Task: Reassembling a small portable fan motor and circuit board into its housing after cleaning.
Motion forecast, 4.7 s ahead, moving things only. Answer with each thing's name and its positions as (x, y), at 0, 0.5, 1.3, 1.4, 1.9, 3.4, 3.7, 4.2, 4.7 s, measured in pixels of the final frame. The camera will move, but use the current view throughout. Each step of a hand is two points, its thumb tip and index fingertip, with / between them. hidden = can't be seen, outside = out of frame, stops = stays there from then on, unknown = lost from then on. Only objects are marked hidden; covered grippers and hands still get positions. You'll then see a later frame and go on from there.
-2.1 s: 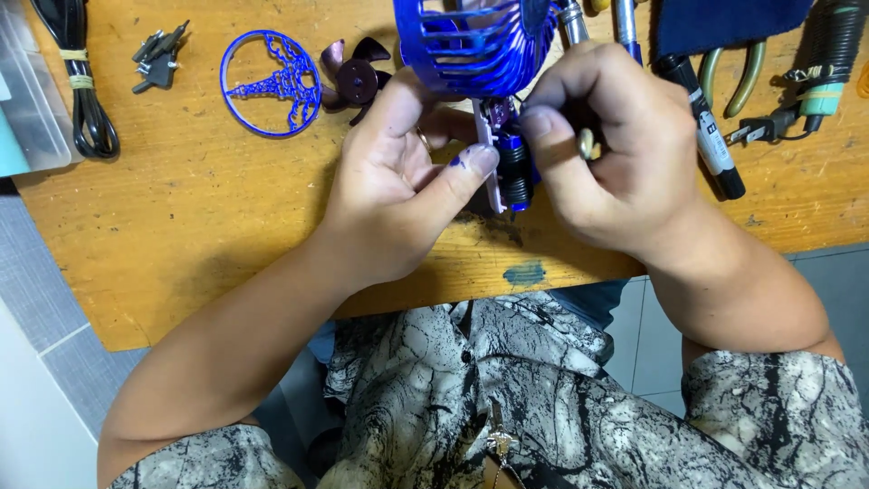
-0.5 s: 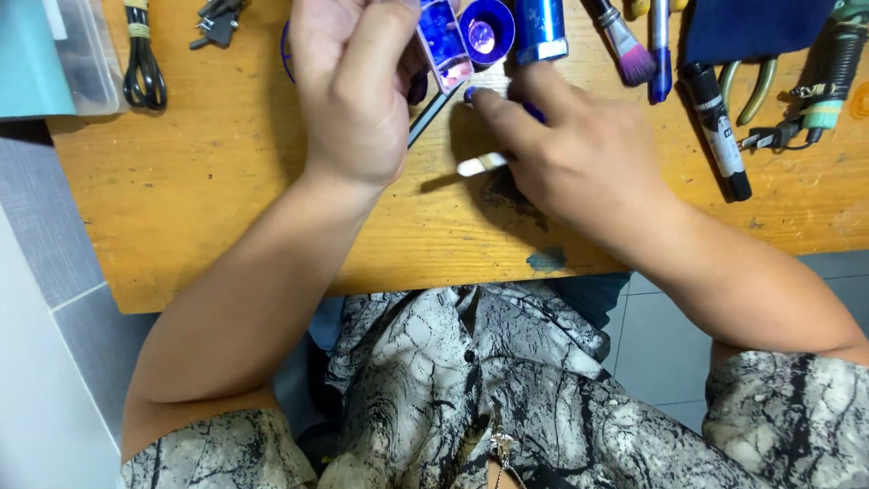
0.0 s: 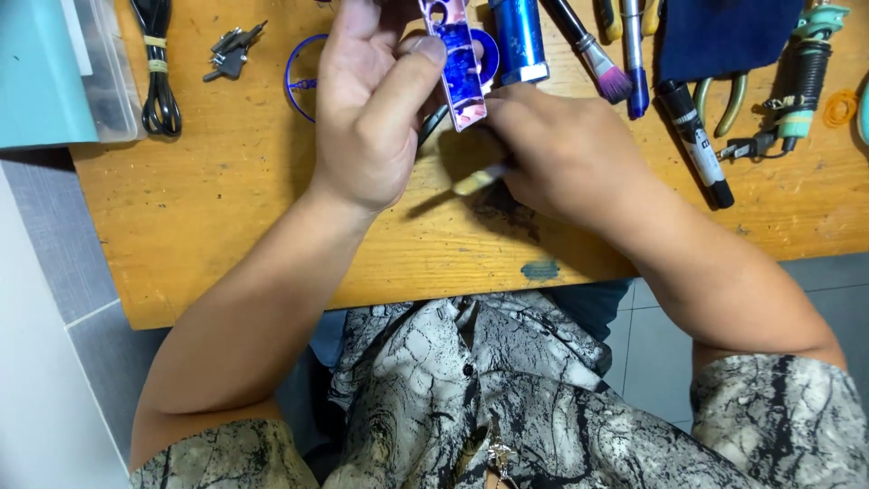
blue fan housing with grille and handle: (445, 20) (502, 32) (506, 56) (510, 61) (509, 71) (509, 74) (512, 78) (508, 78) (503, 71)
small circuit board with wired battery: (508, 110) (556, 95) (544, 107) (544, 110) hidden (538, 115) hidden hidden hidden
metal tweezers: (489, 175) (638, 122) (599, 153) (600, 160) (582, 173) (571, 185) (575, 176) (564, 185) (569, 189)
left hand: (439, 45)/outside (506, 112)/(495, 48) (524, 135)/(512, 68) (527, 140)/(515, 72) (525, 140)/(510, 81) (521, 149)/(510, 79) (520, 149)/(511, 88) (517, 149)/(504, 81) (516, 143)/(504, 67)
right hand: (495, 138)/(491, 116) (566, 98)/(552, 77) (549, 116)/(546, 79) (548, 119)/(543, 85) (540, 112)/(543, 93) (540, 117)/(543, 104) (540, 117)/(545, 103) (536, 125)/(535, 106) (538, 132)/(532, 97)

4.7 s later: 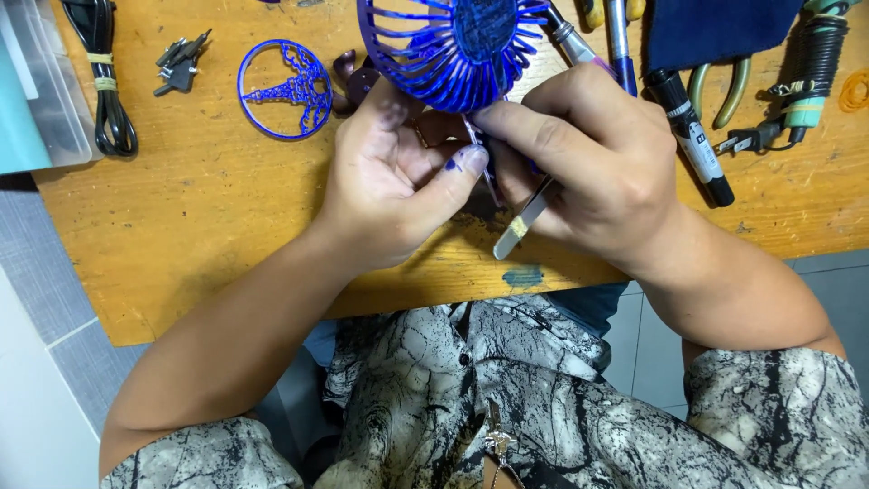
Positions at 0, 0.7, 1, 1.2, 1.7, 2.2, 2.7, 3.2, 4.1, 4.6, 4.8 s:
blue fan housing with grille and handle: (458, 79) (464, 91) (405, 38) (395, 31) (421, 50) (417, 56) (421, 51) (441, 69) (463, 96) (473, 93) (469, 92)
small circuit board with wired battery: hidden hidden (556, 131) (556, 131) (556, 131) (556, 124) (577, 91) (552, 114) (552, 123) stops
metal tweezers: (532, 209) (539, 204) (623, 134) (596, 54) hidden hidden hidden hidden hidden hidden hidden
left hand: (478, 156)/(458, 75) (487, 171)/(465, 111) (437, 104)/(401, 40) (412, 85)/(378, 19) (438, 118)/(400, 57) (438, 114)/(394, 39) (456, 111)/(421, 41) (479, 135)/(447, 75) (491, 164)/(468, 116) (495, 172)/(478, 119) (494, 173)/(479, 112)
right hand: (496, 147)/(488, 108) (498, 145)/(493, 116) (558, 110)/(601, 49) (603, 84)/(617, 61) (594, 116)/(624, 96) (574, 155)/(575, 105) (583, 121)/(570, 48) (526, 120)/(548, 61) (514, 142)/(542, 92) (511, 148)/(538, 95) (509, 147)/(537, 96)

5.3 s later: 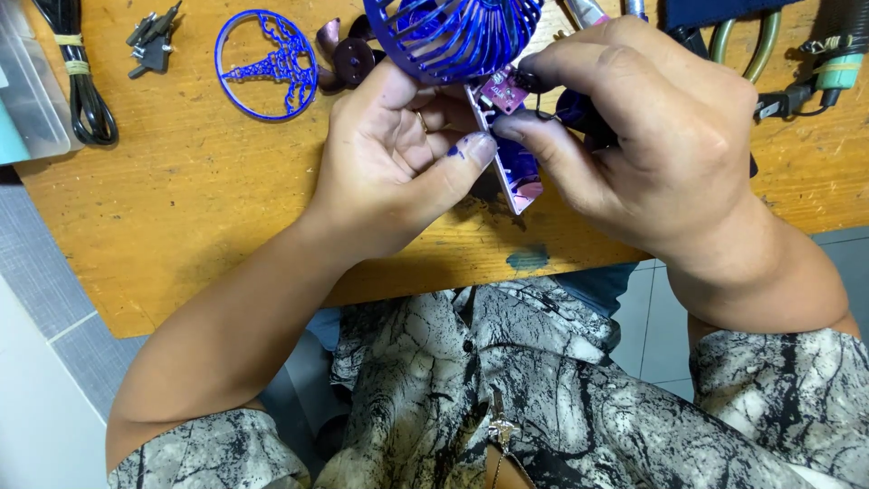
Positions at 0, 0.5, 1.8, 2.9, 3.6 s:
blue fan housing with grille and handle: (466, 61) (463, 65) (463, 77) (440, 54) (436, 53)
small circuit board with wired battery: (540, 101) (544, 101) (550, 107) (496, 106) (493, 106)
left hand: (491, 148)/(477, 73) (487, 153)/(466, 74) (491, 160)/(465, 97) (476, 137)/(447, 56) (475, 136)/(442, 62)
right hand: (501, 116)/(529, 62) (499, 132)/(543, 68) (512, 108)/(539, 76) (503, 107)/(484, 65) (504, 106)/(485, 76)

